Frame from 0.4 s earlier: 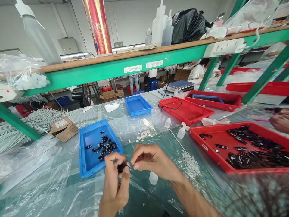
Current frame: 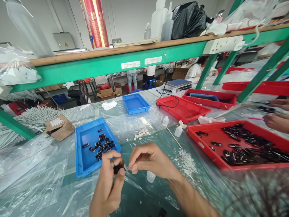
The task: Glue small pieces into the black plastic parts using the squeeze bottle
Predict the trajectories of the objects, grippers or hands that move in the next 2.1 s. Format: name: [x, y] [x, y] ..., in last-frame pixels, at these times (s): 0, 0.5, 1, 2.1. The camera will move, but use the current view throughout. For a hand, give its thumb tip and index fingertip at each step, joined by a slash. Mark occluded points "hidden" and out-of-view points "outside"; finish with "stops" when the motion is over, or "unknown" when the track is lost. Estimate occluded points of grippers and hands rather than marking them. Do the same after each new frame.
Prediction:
black plastic part: [118, 169] [121, 171] [126, 172] [113, 168]
small pale insert piece: [126, 168] [128, 170] [132, 172] hidden
left hand: [122, 164]/[118, 157] [125, 166]/[124, 157] [130, 167]/[129, 162] [123, 159]/[115, 158]
right hand: [130, 172]/[132, 166] [129, 173]/[130, 170] [132, 178]/[133, 171] [146, 150]/[147, 148]

